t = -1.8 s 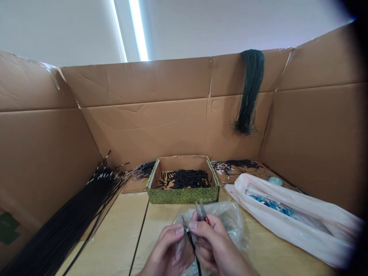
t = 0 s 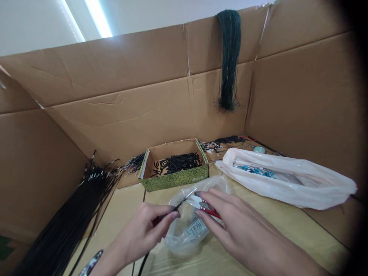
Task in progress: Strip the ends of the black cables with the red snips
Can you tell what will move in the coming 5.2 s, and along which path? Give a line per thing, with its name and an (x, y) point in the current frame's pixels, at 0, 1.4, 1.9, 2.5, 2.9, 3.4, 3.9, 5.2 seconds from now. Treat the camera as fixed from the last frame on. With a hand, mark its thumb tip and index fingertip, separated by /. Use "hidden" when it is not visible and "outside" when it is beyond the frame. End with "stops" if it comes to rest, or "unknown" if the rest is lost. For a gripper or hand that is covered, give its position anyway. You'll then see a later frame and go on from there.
red snips: (205, 207) (194, 210) (209, 204) (198, 201) (209, 205) (206, 205) (198, 205) (208, 211)
black cable: (156, 224) (180, 220) (177, 232) (187, 216) (181, 217) (183, 215) (184, 217) (183, 220)
left hand: (178, 214)/(170, 234) (183, 219)/(182, 231) (186, 215)/(188, 231) (187, 219)/(189, 230) (184, 215)/(189, 222) (186, 217)/(188, 228) (186, 217)/(190, 229) (189, 217)/(190, 231)
right hand: (198, 211)/(194, 210) (200, 215)/(197, 224) (204, 208)/(205, 210) (208, 211)/(202, 222) (207, 208)/(205, 211) (202, 208)/(207, 213) (199, 210)/(201, 215) (203, 214)/(207, 219)

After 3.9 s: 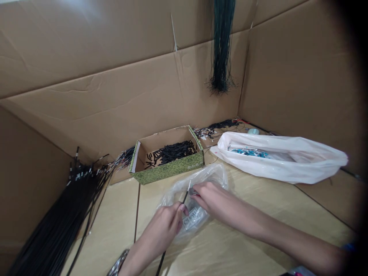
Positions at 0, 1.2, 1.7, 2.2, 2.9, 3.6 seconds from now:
red snips: (195, 193) (205, 199) (196, 197) (198, 192) (197, 180) (193, 188)
black cable: (181, 207) (180, 210) (183, 209) (179, 212) (174, 225) (168, 219)
left hand: (183, 207)/(187, 218) (186, 207)/(188, 220) (186, 208)/(188, 219) (185, 204)/(188, 219) (180, 204)/(185, 214) (172, 204)/(177, 216)
right hand: (196, 198)/(198, 203) (200, 203)/(205, 207) (200, 204)/(199, 210) (204, 197)/(202, 203) (179, 185)/(185, 193) (174, 191)/(178, 203)

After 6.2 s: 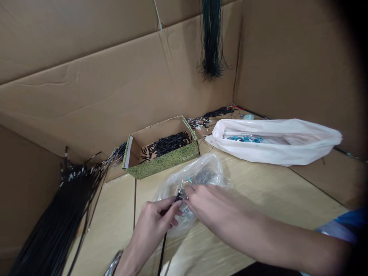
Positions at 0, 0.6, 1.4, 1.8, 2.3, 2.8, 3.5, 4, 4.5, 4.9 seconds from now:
red snips: (184, 196) (194, 187) (188, 187) (200, 177) (189, 184) (190, 188) (206, 195) (194, 198) (210, 195) (192, 201)
black cable: (167, 222) (167, 204) (169, 202) (166, 206) (164, 208) (167, 214) (161, 209) (162, 217) (160, 211) (166, 208)
left hand: (182, 201)/(183, 215) (176, 198)/(179, 212) (178, 198)/(180, 209) (178, 198)/(179, 201) (177, 204)/(179, 210) (172, 206)/(185, 218) (171, 202)/(176, 205) (171, 214)/(180, 216) (169, 206)/(176, 207) (175, 203)/(180, 206)
right hand: (198, 201)/(191, 211) (198, 191)/(196, 200) (199, 193)/(194, 201) (189, 181)/(189, 181) (175, 187)/(182, 193) (173, 193)/(181, 198) (190, 200)/(191, 198) (175, 201)/(181, 210) (191, 199)/(190, 196) (188, 207)/(186, 205)

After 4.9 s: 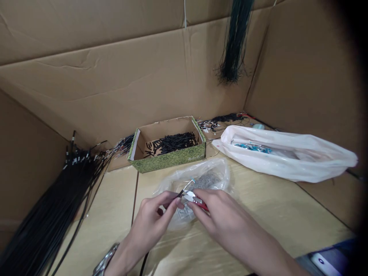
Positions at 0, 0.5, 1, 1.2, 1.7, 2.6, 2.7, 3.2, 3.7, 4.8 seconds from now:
red snips: (197, 201) (195, 199) (198, 193) (200, 193) (190, 193) (197, 193) (195, 188) (199, 182) (199, 189) (195, 194)
black cable: (170, 204) (171, 204) (168, 200) (169, 199) (170, 202) (169, 208) (166, 207) (164, 217) (164, 216) (164, 206)
left hand: (179, 200)/(183, 204) (180, 201)/(182, 206) (178, 194)/(180, 201) (178, 195)/(181, 201) (181, 197)/(183, 205) (182, 200)/(184, 206) (181, 198)/(184, 206) (174, 196)/(180, 207) (174, 204)/(180, 219) (176, 195)/(180, 211)
right hand: (192, 206)/(189, 204) (190, 203)/(190, 206) (193, 193)/(193, 197) (195, 195)/(196, 200) (192, 198)/(189, 204) (194, 194)/(195, 199) (195, 192)/(195, 198) (181, 186)/(182, 186) (177, 197)/(180, 201) (189, 197)/(190, 203)

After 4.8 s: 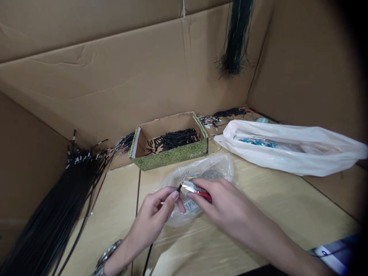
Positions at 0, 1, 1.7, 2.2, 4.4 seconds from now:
red snips: (198, 191) (188, 188) (191, 186) (193, 190) (199, 142)
black cable: (167, 204) (169, 200) (168, 199) (169, 199) (166, 169)
right hand: (192, 194)/(193, 200) (193, 191)/(189, 196) (196, 187)/(191, 191) (194, 193)/(189, 193) (169, 147)/(190, 166)

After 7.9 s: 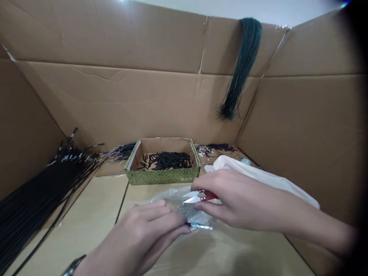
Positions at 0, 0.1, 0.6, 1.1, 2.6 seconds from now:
red snips: hidden (225, 189) (205, 199) (209, 215) (254, 174)
black cable: (185, 225) (177, 223) (165, 206) (171, 215) (181, 226)
left hand: (183, 232)/(184, 238) (178, 228)/(183, 234) (171, 206)/(179, 213) (175, 214)/(176, 230) (192, 226)/(189, 245)

